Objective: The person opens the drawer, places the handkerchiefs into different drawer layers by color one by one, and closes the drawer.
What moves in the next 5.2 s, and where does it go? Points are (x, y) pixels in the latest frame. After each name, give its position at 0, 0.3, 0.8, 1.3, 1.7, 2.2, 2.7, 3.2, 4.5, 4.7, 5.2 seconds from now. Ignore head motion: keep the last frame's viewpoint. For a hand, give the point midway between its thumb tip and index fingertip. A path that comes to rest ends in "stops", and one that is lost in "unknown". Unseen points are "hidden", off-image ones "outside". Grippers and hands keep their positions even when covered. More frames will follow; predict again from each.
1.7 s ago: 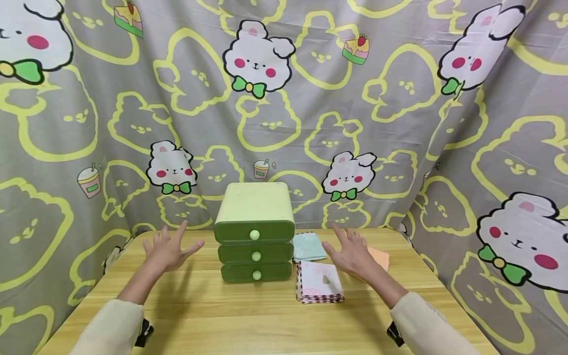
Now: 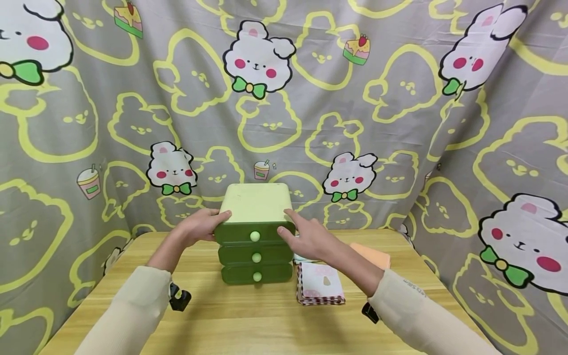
green drawer with round knob: (255, 233) (255, 233) (255, 233) (255, 233) (255, 233) (253, 233) (253, 242) (253, 257) (252, 268) stops
right hand: (281, 220) (275, 225) (258, 235) (249, 244) (253, 235) (251, 238) (250, 249) (248, 269) (248, 288) (247, 288) (252, 293)

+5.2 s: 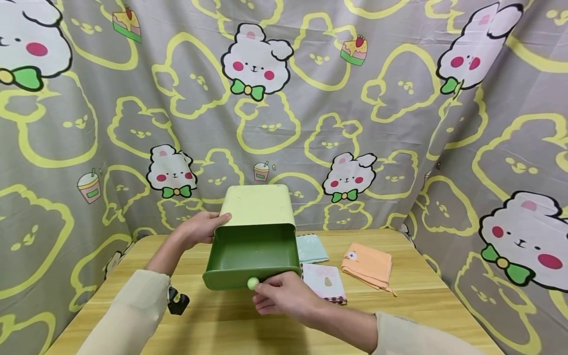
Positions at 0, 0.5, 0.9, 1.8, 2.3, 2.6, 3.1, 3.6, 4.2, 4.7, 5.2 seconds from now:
orange folded handkerchief: (367, 264) (367, 264) (367, 264) (367, 264) (367, 264) (367, 264) (367, 264) (358, 261) (355, 261) (352, 260) (356, 259)
right hand: (252, 295) (268, 289) (282, 257) (352, 218) (382, 235) (387, 246) (395, 258) (393, 260) (383, 261) stops

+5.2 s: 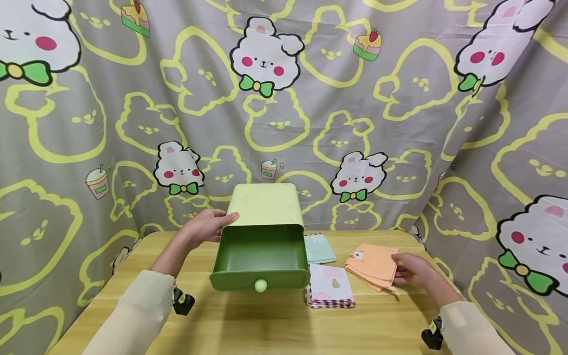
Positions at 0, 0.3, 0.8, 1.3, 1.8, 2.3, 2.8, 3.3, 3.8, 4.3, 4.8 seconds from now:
orange folded handkerchief: (372, 265) (372, 264) (372, 265) (371, 257) (370, 246) (354, 229) (337, 216) (313, 205) (281, 211) (251, 226) (251, 242)
right hand: (394, 261) (393, 260) (389, 262) (386, 254) (380, 238) (363, 218) (348, 199) (325, 185) (290, 190) (262, 208) (269, 229)

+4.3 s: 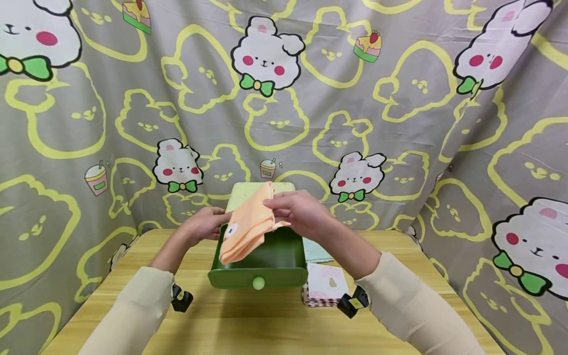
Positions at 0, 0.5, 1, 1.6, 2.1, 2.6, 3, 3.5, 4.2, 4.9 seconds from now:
orange folded handkerchief: (250, 224) (251, 240) (256, 256) (257, 255) (260, 249) (259, 249) (262, 250) (263, 244) stops
right hand: (261, 206) (268, 227) (273, 247) (278, 253) (278, 249) (278, 249) (282, 247) (287, 237) (267, 250) (255, 295)

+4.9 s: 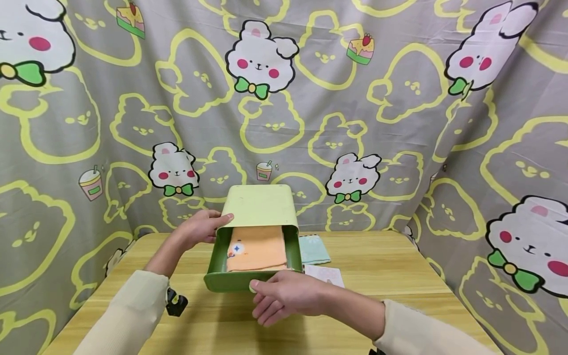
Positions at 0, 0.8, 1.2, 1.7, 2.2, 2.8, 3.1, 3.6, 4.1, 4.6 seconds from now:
green drawer with round knob: (254, 275) (254, 265) (255, 250) (256, 237) stops
green drawer with round knob: hidden hidden (246, 259) (246, 259) (246, 259) (246, 259) (246, 259) (256, 257) (257, 258) (257, 265)
right hand: (250, 298) (248, 279) (250, 262) (254, 244) (254, 240) (253, 264) (254, 272) (255, 265) (256, 263) (255, 272)

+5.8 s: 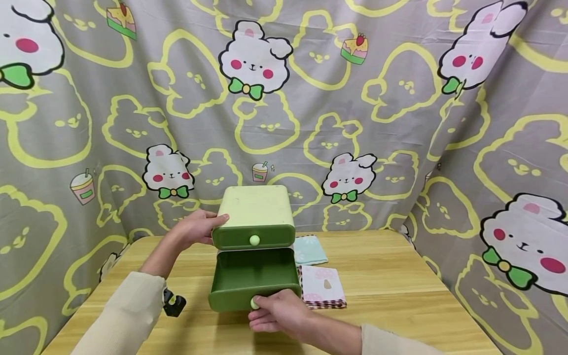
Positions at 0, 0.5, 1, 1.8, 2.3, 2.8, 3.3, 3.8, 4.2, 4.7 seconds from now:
right hand: (251, 309) (250, 318) (252, 321) (289, 278) (320, 248) (340, 266) (338, 274) (330, 275) (325, 274) (321, 280)

